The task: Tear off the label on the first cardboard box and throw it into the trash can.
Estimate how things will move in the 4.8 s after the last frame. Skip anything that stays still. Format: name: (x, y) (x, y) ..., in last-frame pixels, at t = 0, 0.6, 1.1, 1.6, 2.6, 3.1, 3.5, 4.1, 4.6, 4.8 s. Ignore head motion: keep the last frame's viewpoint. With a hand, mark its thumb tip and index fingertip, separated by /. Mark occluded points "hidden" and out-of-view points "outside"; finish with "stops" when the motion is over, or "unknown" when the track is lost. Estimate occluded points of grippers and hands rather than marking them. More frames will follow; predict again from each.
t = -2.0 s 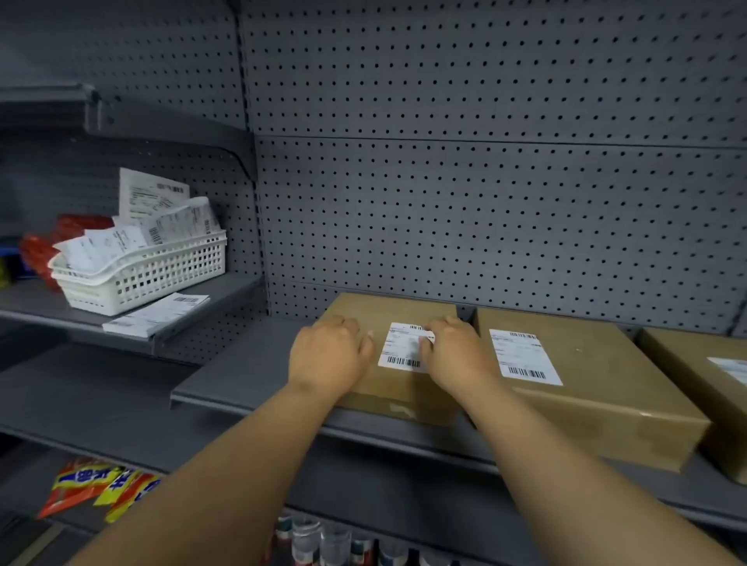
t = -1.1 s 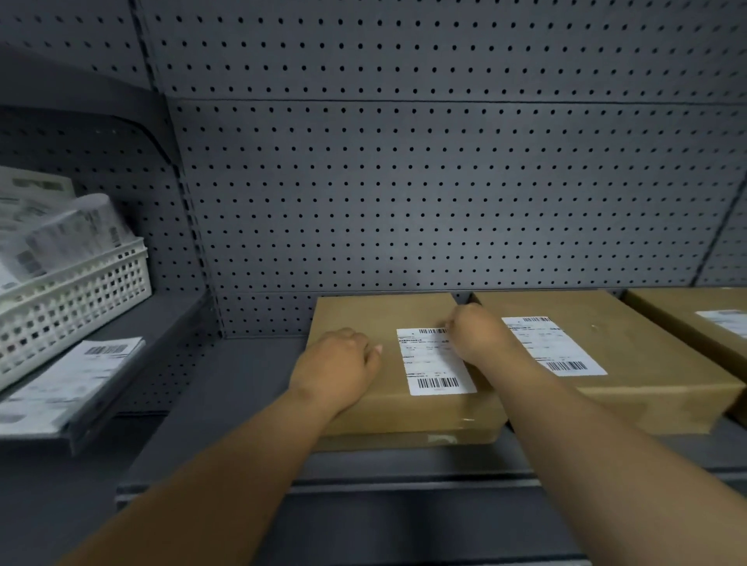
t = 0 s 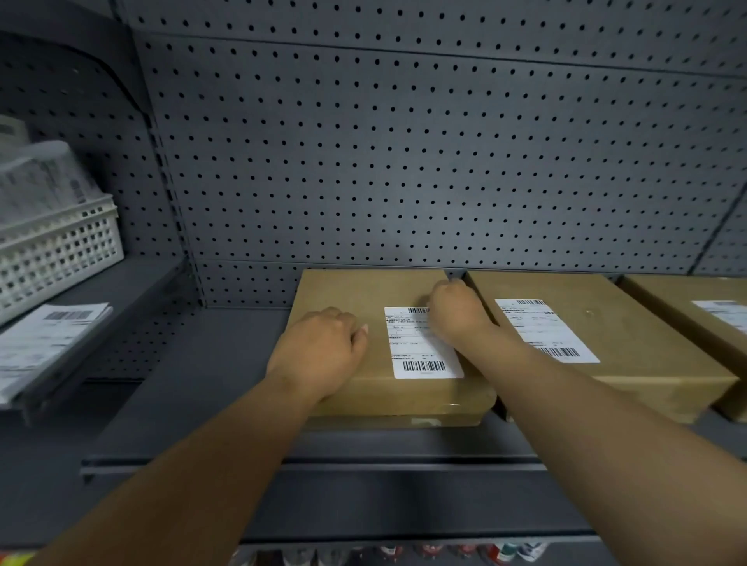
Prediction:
white barcode shipping label: (421, 343) (421, 343) (423, 346) (424, 345) (418, 267) (416, 263) (401, 263) (375, 279) (369, 301) (368, 301)
left hand: (362, 318)/(352, 326) (361, 318)/(353, 324) (361, 318)/(353, 322) (363, 322)/(349, 329) (449, 276)/(392, 201) (434, 257)/(420, 236) (400, 257)/(378, 255) (361, 271)/(356, 282) (354, 301)/(360, 287) (360, 300)/(357, 294)
right hand: (441, 299)/(438, 298) (399, 301)/(400, 299) (384, 317)/(398, 310) (409, 297)/(412, 300) (445, 224)/(436, 232) (437, 260)/(426, 267) (445, 264)/(430, 275) (413, 313)/(415, 319) (435, 298)/(437, 305) (389, 319)/(391, 320)

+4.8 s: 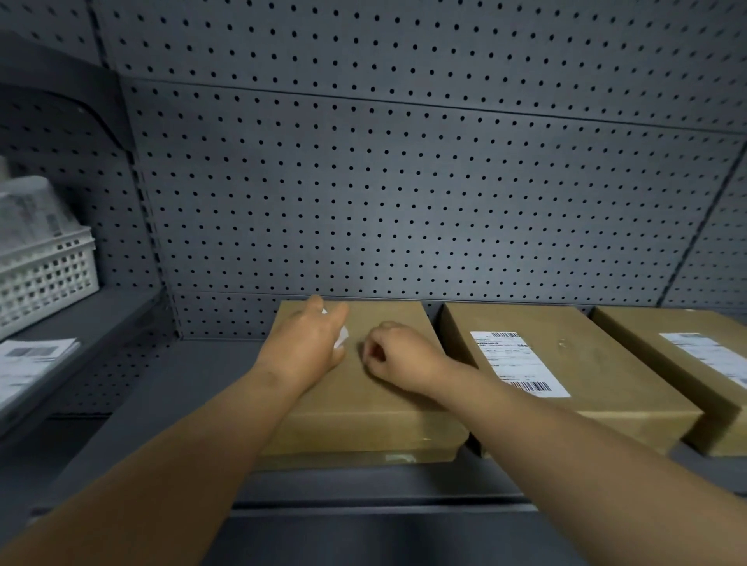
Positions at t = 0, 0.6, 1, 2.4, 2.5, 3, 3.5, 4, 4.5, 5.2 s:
white barcode shipping label: (341, 336) (342, 331) (338, 332) (315, 338) (317, 337) (376, 331) (561, 347) (692, 356) (701, 325) outside
left hand: (335, 334)/(332, 328) (338, 329)/(331, 317) (327, 329)/(321, 325) (325, 338)/(304, 317) (325, 336)/(303, 314) (388, 331)/(359, 304) (581, 348)/(532, 322) (717, 357)/(664, 327) (723, 329)/(673, 300) outside
right hand: (364, 354)/(367, 354) (364, 358)/(365, 358) (405, 339)/(406, 342) (432, 343)/(438, 358) (459, 328)/(456, 339) (459, 308)/(456, 309) (651, 330)/(636, 327) outside outside outside

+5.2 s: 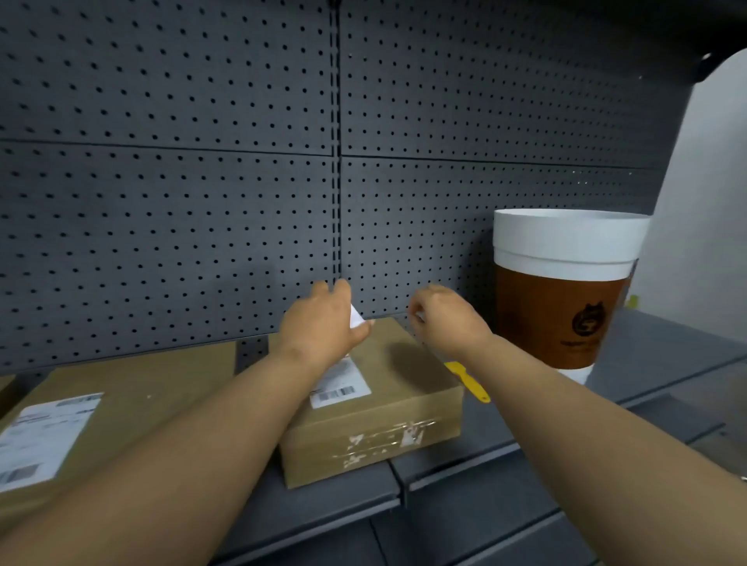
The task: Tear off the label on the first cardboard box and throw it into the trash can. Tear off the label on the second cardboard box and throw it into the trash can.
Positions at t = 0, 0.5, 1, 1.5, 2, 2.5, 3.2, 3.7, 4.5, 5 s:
white barcode shipping label: (356, 317) (477, 259) (569, 187) (566, 204) (561, 211) (556, 217) (555, 223) hidden hidden hidden
left hand: (370, 317)/(339, 298) (498, 258)/(456, 247) (569, 162)/(550, 174) (569, 193)/(569, 199) (589, 218)/(545, 217) (550, 207)/(549, 219) (564, 211)/(551, 221) (560, 208)/(554, 221) (505, 198)/(486, 210) (331, 274)/(305, 274)
right hand: (415, 309)/(414, 313) (538, 239)/(530, 236) (608, 171)/(599, 174) (600, 187)/(594, 192) (597, 191)/(592, 196) (598, 193)/(592, 198) (594, 200)/(587, 206) (598, 200)/(594, 206) (556, 186)/(548, 194) (376, 253)/(375, 257)

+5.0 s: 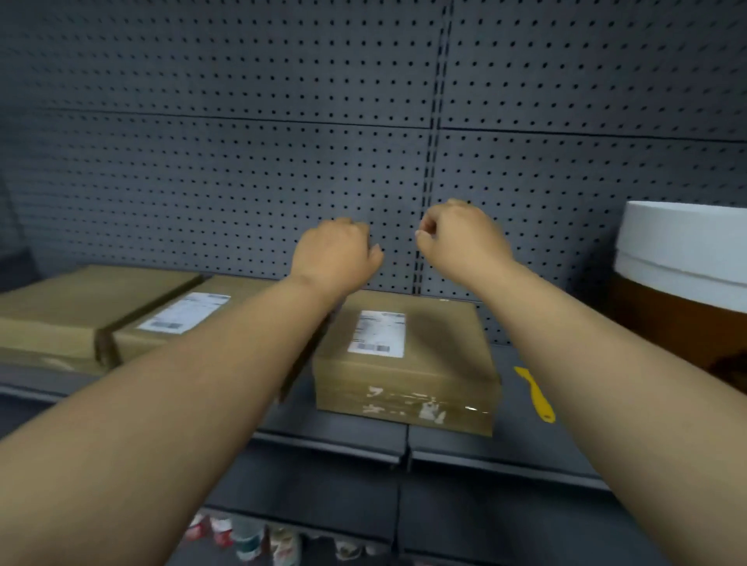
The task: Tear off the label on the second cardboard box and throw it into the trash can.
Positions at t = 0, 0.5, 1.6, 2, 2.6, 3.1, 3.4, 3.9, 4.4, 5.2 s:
left hand: (376, 237)/(360, 235) (192, 272)/(191, 271) (144, 288)/(141, 285) (124, 283)/(130, 280) (144, 311)/(164, 306) (146, 312)/(166, 305) (146, 314)/(166, 308) (147, 315)/(165, 311) (144, 316)/(162, 314) (145, 316)/(159, 316)
right hand: (419, 222)/(423, 228) (261, 275)/(267, 280) (229, 296)/(235, 300) (201, 301)/(208, 306) (234, 297)/(226, 311) (241, 291)/(247, 301) (241, 287)/(249, 300) (241, 294)/(232, 306) (232, 293)/(241, 303) (227, 294)/(229, 306)

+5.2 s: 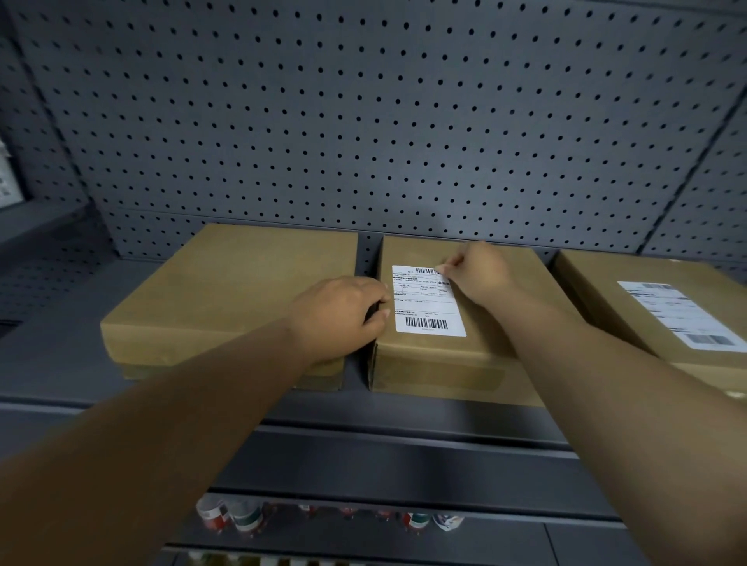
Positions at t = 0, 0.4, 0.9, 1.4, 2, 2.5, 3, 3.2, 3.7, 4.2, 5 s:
white barcode shipping label: (427, 300) (427, 300) (427, 300) (427, 301) (427, 299) (427, 298) (428, 303) (428, 304) (467, 265) (442, 227) (404, 181)
left hand: (384, 309)/(382, 303) (384, 307)/(383, 302) (386, 305)/(393, 289) (387, 303)/(394, 289) (388, 303)/(395, 288) (387, 302)/(394, 285) (388, 301)/(398, 285) (387, 301)/(396, 286) (388, 302)/(394, 287) (387, 265)/(382, 260) (450, 175)/(404, 174)
right hand: (441, 266)/(444, 280) (449, 266)/(448, 282) (434, 264)/(434, 270) (431, 269)/(436, 273) (410, 250)/(420, 226) (417, 258)/(404, 243) (394, 268)/(409, 262) (402, 267)/(415, 266) (495, 212)/(504, 226) (474, 160)/(483, 181) (452, 168)/(430, 204)

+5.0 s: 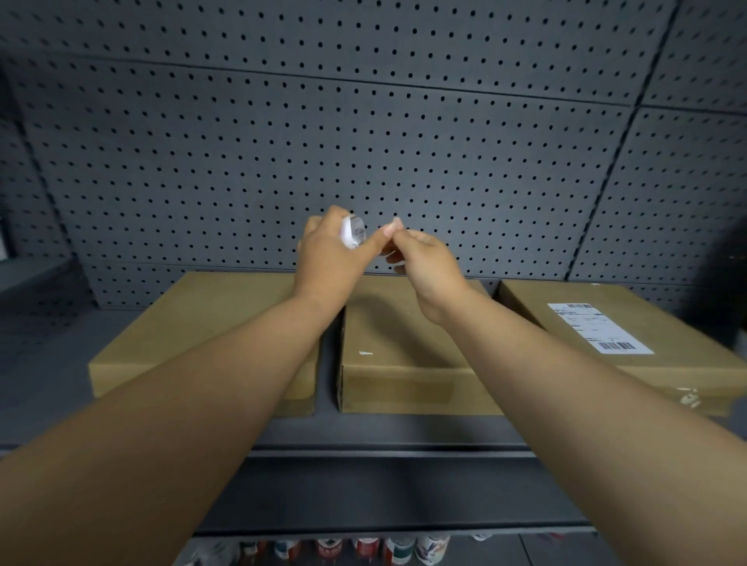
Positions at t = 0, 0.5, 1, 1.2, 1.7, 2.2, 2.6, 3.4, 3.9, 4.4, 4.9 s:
white barcode shipping label: (354, 231) (323, 252) (320, 283) (327, 291) (333, 299) (329, 301) (327, 305) (355, 308) (355, 306) (331, 292) (330, 296)
left hand: (392, 224)/(358, 224) (370, 268)/(314, 254) (308, 296)/(302, 279) (316, 301)/(312, 287) (323, 305)/(321, 296) (333, 304)/(325, 292) (342, 306)/(320, 295) (372, 308)/(356, 300) (352, 305)/(356, 296) (329, 287)/(324, 286) (331, 291)/(322, 289)
right hand: (393, 219)/(377, 247) (386, 289)/(383, 301) (371, 344)/(369, 342) (364, 342)/(365, 342) (362, 339)/(364, 341) (382, 360)/(378, 367) (366, 336)/(362, 340) (379, 308)/(372, 317) (371, 299)/(366, 306) (352, 339)/(357, 339) (359, 336)/(357, 336)

